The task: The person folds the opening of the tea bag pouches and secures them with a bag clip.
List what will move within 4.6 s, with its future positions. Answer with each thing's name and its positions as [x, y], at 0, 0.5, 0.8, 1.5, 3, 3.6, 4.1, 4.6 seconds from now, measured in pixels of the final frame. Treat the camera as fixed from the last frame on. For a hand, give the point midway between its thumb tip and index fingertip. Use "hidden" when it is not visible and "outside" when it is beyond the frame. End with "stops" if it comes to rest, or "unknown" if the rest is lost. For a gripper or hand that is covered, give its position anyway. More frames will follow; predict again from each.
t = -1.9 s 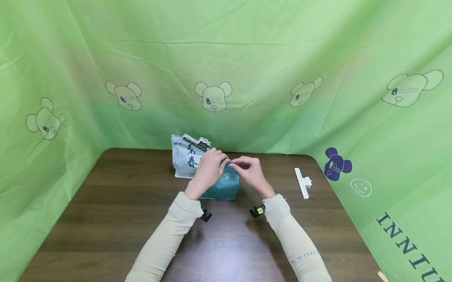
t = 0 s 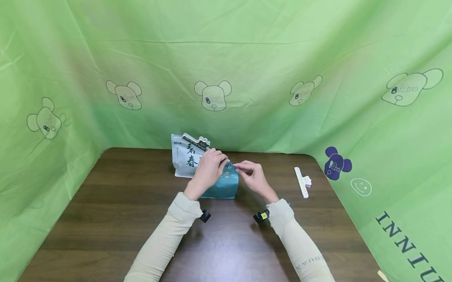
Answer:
lilac bag clip: [302, 182] [302, 182] [302, 182] [301, 184] [291, 180] [269, 177] [252, 169] [245, 163]
right hand: [247, 168] [256, 168] [271, 165] [310, 168] [302, 171] [280, 170] [265, 164] [260, 163]

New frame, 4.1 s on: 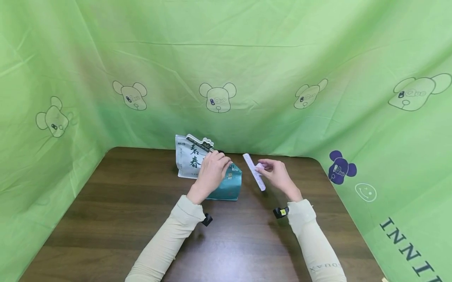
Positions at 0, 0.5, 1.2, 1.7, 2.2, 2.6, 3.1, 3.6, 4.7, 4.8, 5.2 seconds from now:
lilac bag clip: [255, 172] [249, 165] [250, 171] [249, 174] [248, 173] [248, 173] [246, 174] [243, 171] [241, 168] stops
right hand: [269, 166] [264, 165] [267, 170] [264, 172] [263, 171] [263, 171] [261, 171] [257, 168] [255, 165] stops

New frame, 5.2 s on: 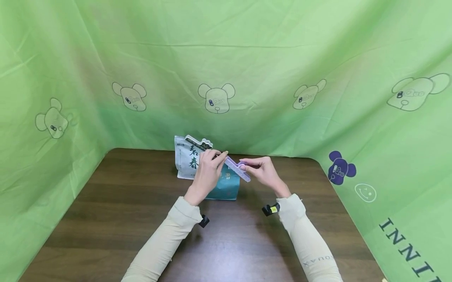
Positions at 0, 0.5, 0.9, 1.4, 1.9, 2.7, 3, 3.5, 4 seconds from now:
teal tea pouch: [222, 181] [222, 180] [221, 180] [221, 180] [221, 180] [222, 181] [223, 181] [232, 180] [239, 168]
lilac bag clip: [238, 168] [237, 167] [236, 167] [231, 163] [231, 162] [231, 162] [232, 162] [242, 157] [247, 146]
left hand: [240, 156] [234, 157] [231, 156] [231, 154] [230, 153] [235, 156] [235, 157] [248, 154] [255, 143]
right hand: [253, 165] [253, 165] [251, 164] [247, 159] [246, 158] [243, 160] [239, 162] [251, 158] [258, 147]

